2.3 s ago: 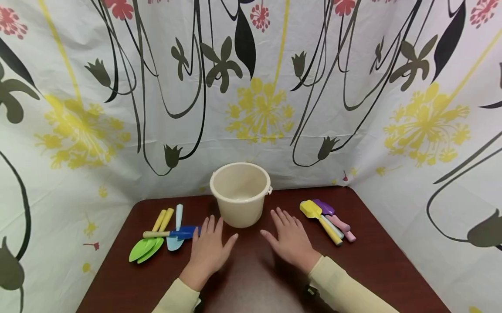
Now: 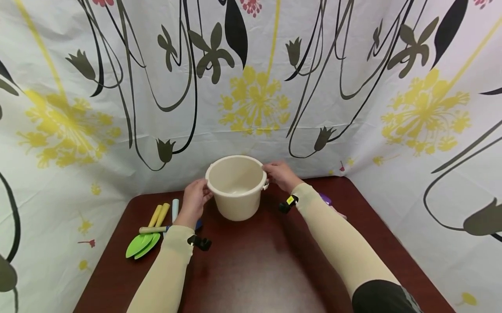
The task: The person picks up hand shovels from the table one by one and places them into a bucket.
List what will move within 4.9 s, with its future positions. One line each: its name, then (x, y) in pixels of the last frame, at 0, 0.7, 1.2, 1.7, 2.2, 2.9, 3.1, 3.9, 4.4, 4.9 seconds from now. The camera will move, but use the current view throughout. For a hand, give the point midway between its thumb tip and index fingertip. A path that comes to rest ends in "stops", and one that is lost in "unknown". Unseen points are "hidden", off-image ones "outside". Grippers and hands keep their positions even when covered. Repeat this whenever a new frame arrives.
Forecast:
cream plastic bucket: (236, 188) (240, 194) (245, 200) (248, 210) (250, 215) stops
left hand: (214, 180) (217, 181) (218, 188) (220, 194) (221, 199) (221, 202) (221, 201) (221, 201) (215, 204) (183, 204)
right hand: (265, 170) (271, 177) (275, 183) (282, 192) (285, 199) stops

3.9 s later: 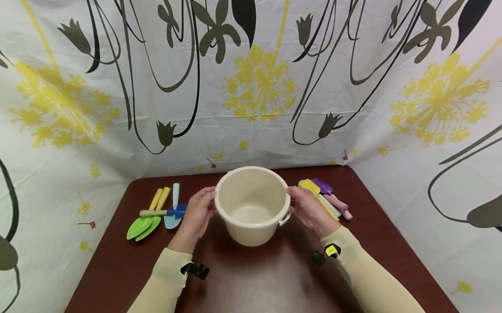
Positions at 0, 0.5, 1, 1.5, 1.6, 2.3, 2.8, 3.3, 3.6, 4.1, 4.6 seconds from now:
left hand: (223, 189) (216, 191) (184, 191) (167, 203) (165, 205) (162, 212) (160, 215) (162, 214) (164, 212) (165, 208) (166, 202)

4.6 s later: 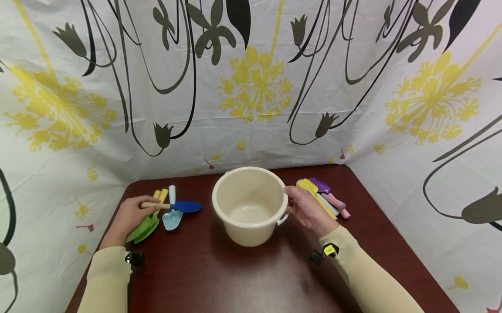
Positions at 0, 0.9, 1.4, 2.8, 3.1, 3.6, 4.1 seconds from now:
dark blue shovel with wooden handle: (172, 206) (173, 204) (173, 201) (171, 186) (171, 182) (173, 169) (189, 165)
left hand: (164, 204) (166, 199) (166, 196) (165, 177) (164, 172) (166, 159) (183, 154)

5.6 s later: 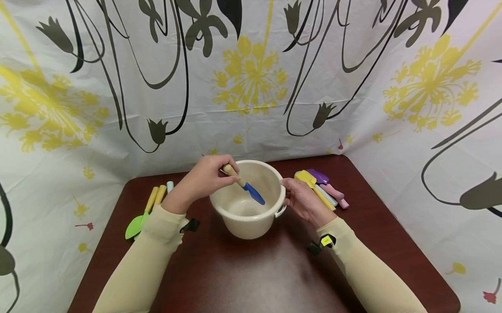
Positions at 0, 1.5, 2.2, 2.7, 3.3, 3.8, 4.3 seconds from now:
dark blue shovel with wooden handle: (245, 185) (253, 199) (253, 200) (249, 201) (245, 203) stops
left hand: (243, 177) (253, 195) (252, 196) (249, 199) (240, 202) stops

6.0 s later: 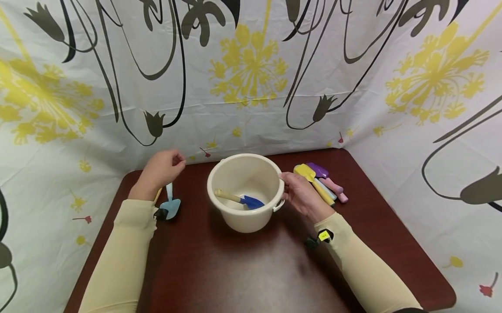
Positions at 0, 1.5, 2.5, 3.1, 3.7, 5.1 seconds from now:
left hand: (189, 164) (177, 184) (180, 182) (177, 177) (178, 172) (175, 172)

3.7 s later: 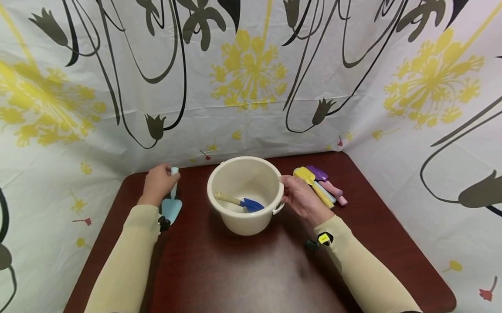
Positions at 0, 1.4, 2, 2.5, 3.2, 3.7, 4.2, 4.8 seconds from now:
light blue shovel: (173, 194) (173, 192) (175, 187) (177, 181) (170, 170) (168, 160) (172, 153) (190, 149)
left hand: (179, 174) (175, 174) (173, 171) (171, 166) (160, 154) (156, 144) (157, 136) (175, 131)

